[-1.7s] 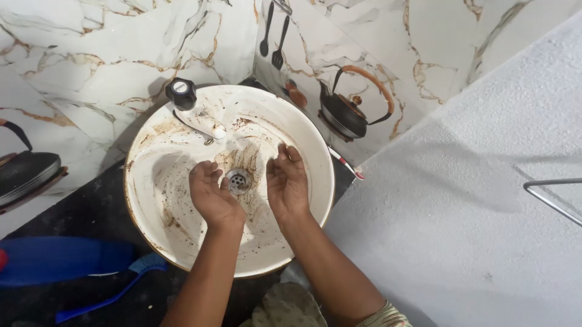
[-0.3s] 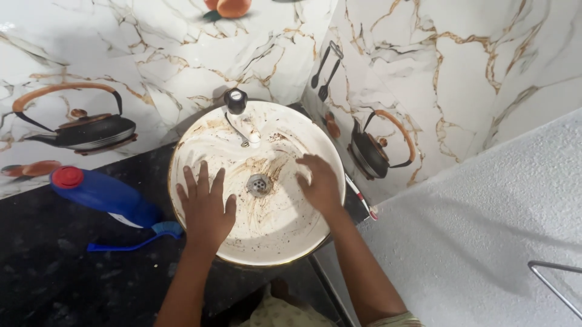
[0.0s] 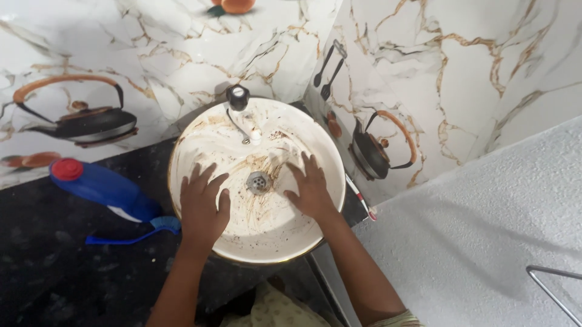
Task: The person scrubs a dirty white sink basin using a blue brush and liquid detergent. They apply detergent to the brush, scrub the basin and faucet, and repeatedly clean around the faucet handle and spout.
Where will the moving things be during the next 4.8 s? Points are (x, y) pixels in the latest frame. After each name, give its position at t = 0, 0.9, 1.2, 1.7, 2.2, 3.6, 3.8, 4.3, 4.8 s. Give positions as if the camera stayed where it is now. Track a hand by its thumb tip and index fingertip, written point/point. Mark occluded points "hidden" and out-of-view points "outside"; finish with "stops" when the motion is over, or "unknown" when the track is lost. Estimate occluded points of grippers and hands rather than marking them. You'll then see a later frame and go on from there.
blue scrub brush: (140, 237) (140, 237) (137, 230) (151, 258) (201, 220) (133, 181) (127, 180) (136, 170) (101, 193)
blue detergent bottle: (105, 191) (105, 191) (105, 191) (105, 191) (105, 191) (135, 192) (138, 190) (141, 191) (135, 189)
red bottle cap: (66, 169) (66, 169) (66, 169) (66, 169) (66, 169) (129, 174) (129, 180) (135, 170) (128, 173)
left hand: (226, 192)/(226, 177) (172, 232)/(165, 214) (174, 233)/(160, 214) (176, 252)/(159, 234) (224, 213)/(200, 202) (149, 205)/(131, 169) (146, 202)/(133, 164) (148, 202)/(136, 165) (133, 192)/(130, 158)
right hand: (287, 193)/(289, 164) (272, 189)/(268, 175) (278, 183)/(275, 167) (282, 182)/(281, 172) (218, 237)/(215, 210) (139, 184)/(160, 165) (143, 190)/(153, 162) (138, 185)/(164, 172) (157, 194)/(122, 167)

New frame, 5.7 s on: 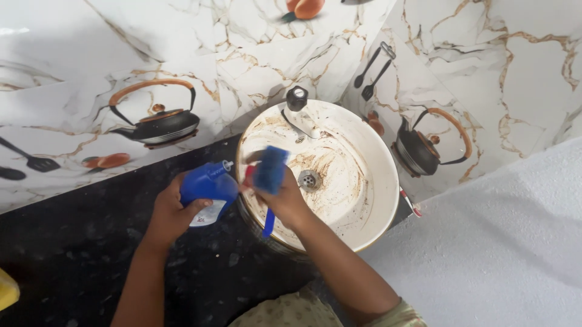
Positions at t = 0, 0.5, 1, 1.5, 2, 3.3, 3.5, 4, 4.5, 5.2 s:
blue scrub brush: (271, 191) (215, 247) (227, 253) (325, 226) (318, 220) (316, 216) (315, 216) (316, 212) (327, 197) (321, 193)
blue detergent bottle: (208, 191) (129, 203) (146, 223) (219, 223) (235, 191) (241, 180) (238, 180) (241, 185) (229, 181) (199, 198)
red bottle cap: (249, 174) (216, 240) (225, 239) (227, 244) stops
left hand: (210, 203)/(199, 175) (145, 207)/(114, 202) (159, 225)/(130, 212) (232, 232)/(235, 196) (232, 212)/(260, 179) (227, 199)/(254, 170) (222, 197)/(248, 171) (233, 193)/(239, 171) (213, 193)/(197, 171) (203, 215)/(165, 197)
right hand: (244, 184)/(244, 166) (210, 255)/(211, 236) (230, 261)/(220, 242) (322, 220)/(314, 206) (315, 212)/(306, 197) (311, 208)/(301, 196) (311, 208)/(301, 196) (313, 204)/(304, 196) (327, 188)/(320, 185) (318, 182)/(310, 177)

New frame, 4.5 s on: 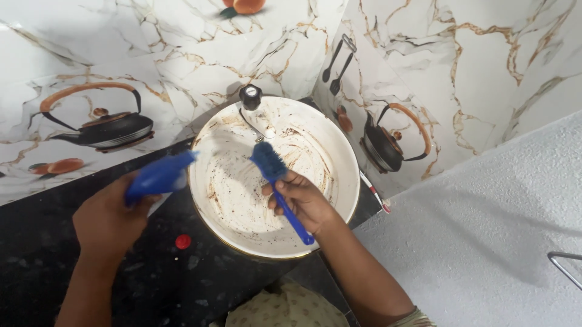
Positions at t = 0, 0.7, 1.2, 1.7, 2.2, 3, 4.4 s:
blue scrub brush: (280, 193) (278, 190) (269, 200) (261, 205) stops
blue detergent bottle: (153, 183) (139, 200) (142, 201) (142, 201) (142, 201) (152, 200) (156, 197)
red bottle cap: (183, 242) (183, 242) (179, 245) (104, 173) (123, 172) (123, 180) (126, 179)
left hand: (159, 195)/(142, 173) (161, 216)/(122, 199) (197, 242)/(187, 232) (118, 173)/(124, 156) (139, 185)/(133, 173) (143, 183)/(117, 170) (137, 177)/(120, 171)
right hand: (279, 185)/(273, 182) (274, 179)/(268, 173) (264, 192)/(257, 185) (254, 196)/(247, 188) stops

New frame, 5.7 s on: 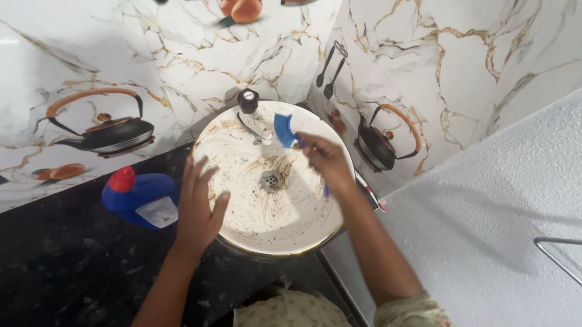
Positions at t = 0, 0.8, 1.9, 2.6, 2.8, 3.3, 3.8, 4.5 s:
blue scrub brush: (303, 148) (297, 119) (291, 120) (288, 115) (294, 130) (307, 124) (283, 110) (285, 118)
left hand: (222, 193)/(210, 170) (224, 166)/(192, 142) (226, 169)/(193, 142) (225, 170)/(195, 141) stops
right hand: (305, 152)/(300, 137) (296, 120)/(281, 110) (295, 120)/(276, 111) (289, 112)/(272, 105) (299, 131)/(280, 122) (312, 125)/(296, 115) (284, 112)/(270, 102) (285, 117)/(268, 108)

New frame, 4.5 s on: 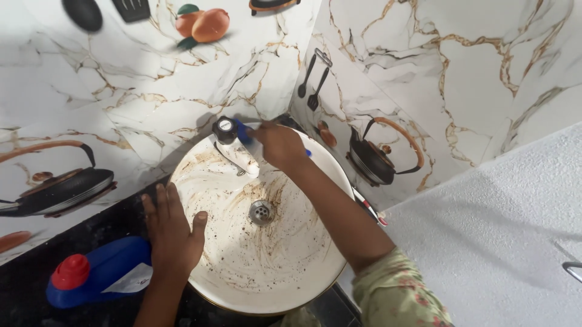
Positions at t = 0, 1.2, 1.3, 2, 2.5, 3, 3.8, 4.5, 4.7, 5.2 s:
blue scrub brush: (269, 141) (265, 123) (270, 131) (255, 127) (268, 135) (266, 121) (260, 143) (258, 143) (263, 137) (269, 134)
left hand: (205, 214)/(170, 186) (219, 156)/(211, 129) (212, 157)/(207, 134) (185, 154)/(185, 143) (184, 153)/(182, 142) (185, 153)/(184, 141) (186, 155)/(189, 145) stops
right hand: (269, 140)/(247, 131) (267, 123)/(244, 118) (272, 132)/(248, 127) (252, 131)/(232, 130) (272, 138)/(248, 131) (265, 120)/(244, 115) (262, 152)/(240, 145) (252, 151)/(238, 144) (258, 147)/(243, 141) (264, 141)/(252, 135)

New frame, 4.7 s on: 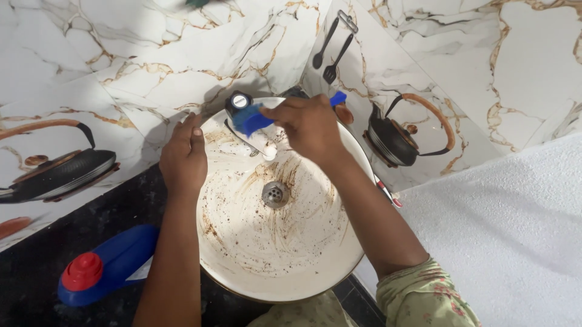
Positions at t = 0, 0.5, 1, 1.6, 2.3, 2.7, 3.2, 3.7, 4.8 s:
blue scrub brush: (286, 111) (293, 107) (301, 107) (290, 117) (291, 123) (288, 112) (284, 123) (280, 108) (309, 108)
right hand: (279, 122)/(263, 114) (286, 115)/(274, 109) (297, 109)/(287, 99) (281, 118)/(277, 107) (281, 123)/(277, 114) (283, 110)/(277, 99) (282, 114)/(267, 100) (284, 112)/(269, 93) (309, 93)/(303, 86)

